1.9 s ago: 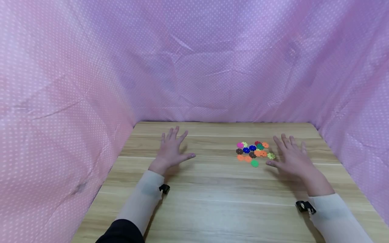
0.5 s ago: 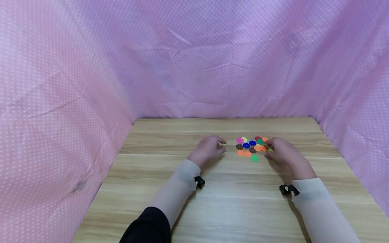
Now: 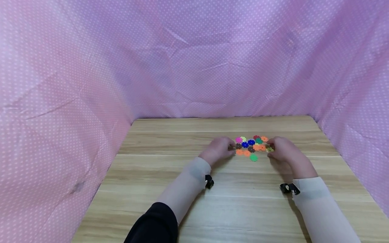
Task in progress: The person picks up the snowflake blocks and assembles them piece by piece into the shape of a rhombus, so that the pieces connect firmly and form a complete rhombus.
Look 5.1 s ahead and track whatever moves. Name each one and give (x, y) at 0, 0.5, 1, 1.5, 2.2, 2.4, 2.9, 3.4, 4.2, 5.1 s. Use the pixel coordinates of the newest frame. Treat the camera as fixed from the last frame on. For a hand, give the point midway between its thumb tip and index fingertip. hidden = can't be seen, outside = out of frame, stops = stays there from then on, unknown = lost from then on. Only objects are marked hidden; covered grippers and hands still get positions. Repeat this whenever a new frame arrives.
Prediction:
orange snowflake block: (239, 153) (239, 153) (240, 153) (239, 155) (232, 149) (230, 146) (230, 145) (232, 146) (233, 149) (230, 146)
yellow snowflake block: (270, 149) (269, 150) (269, 151) (268, 152) (256, 148) (251, 146) (239, 146) (238, 147) (237, 150) (235, 148)
left hand: (236, 151) (241, 155) (240, 155) (239, 157) (230, 149) (228, 147) (229, 146) (230, 148) (232, 150) (229, 148)
right hand: (268, 150) (270, 152) (270, 152) (270, 152) (258, 149) (253, 147) (242, 147) (239, 148) (239, 150) (244, 150)

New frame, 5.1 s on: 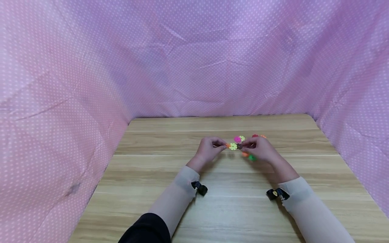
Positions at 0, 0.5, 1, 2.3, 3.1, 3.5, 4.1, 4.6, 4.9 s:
orange snowflake block: (245, 154) (245, 154) (245, 153) (242, 146) (239, 144) stops

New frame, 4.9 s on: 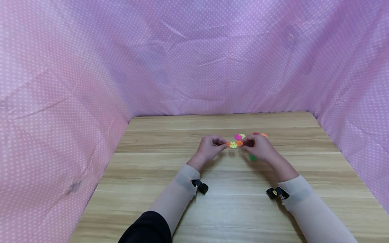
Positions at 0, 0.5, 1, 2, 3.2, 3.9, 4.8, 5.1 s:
orange snowflake block: (228, 144) (227, 144) (227, 144) (228, 144) (229, 145) (228, 145) (226, 152) (227, 161)
yellow snowflake block: (233, 144) (233, 144) (233, 144) (233, 144) (233, 145) (234, 145) (232, 150) (232, 157)
orange snowflake block: (239, 143) (239, 143) (239, 143) (239, 143) (239, 144) (239, 145) (238, 148) (236, 152)
light green snowflake block: (253, 158) (253, 158) (253, 157) (252, 154) (246, 144) (245, 145) (242, 146) (239, 148)
right hand: (241, 147) (246, 154) (249, 157) (253, 153) (248, 143) (246, 144) (244, 144) (240, 147)

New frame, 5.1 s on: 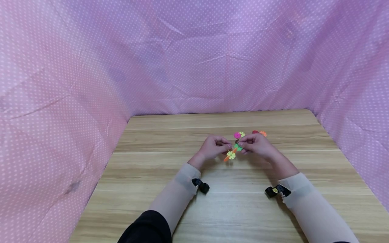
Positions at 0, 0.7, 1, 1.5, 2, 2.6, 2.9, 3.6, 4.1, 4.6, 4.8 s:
orange snowflake block: (235, 151) (230, 151) (228, 150) stops
brown snowflake block: (237, 142) (237, 142) (237, 142) (237, 142) (242, 150) (242, 151) (240, 145) (237, 145) stops
right hand: (239, 145) (239, 145) (242, 146) (240, 149) (243, 152) (243, 151) (241, 145) (238, 145) stops

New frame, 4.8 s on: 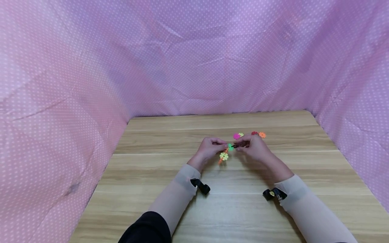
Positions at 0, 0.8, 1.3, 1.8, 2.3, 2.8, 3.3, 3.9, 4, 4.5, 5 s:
brown snowflake block: hidden (249, 146) (249, 146) (250, 148) (247, 147) (243, 145) (242, 145) (241, 147) (241, 147) (241, 148) (240, 144)
right hand: (236, 147) (249, 149) (250, 148) (250, 149) (248, 147) (244, 145) (243, 145) (240, 146) (241, 146) (240, 146) (245, 140)

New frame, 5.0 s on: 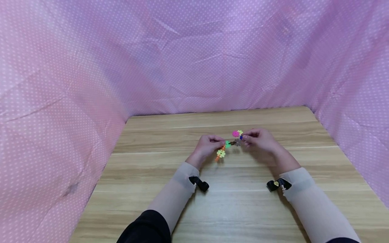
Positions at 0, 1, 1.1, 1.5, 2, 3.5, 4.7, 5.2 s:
orange snowflake block: (261, 130) (261, 130) (261, 131) (262, 132) (247, 130) (239, 134) stops
right hand: (243, 138) (263, 131) (262, 131) (263, 133) (249, 129) (241, 135) stops

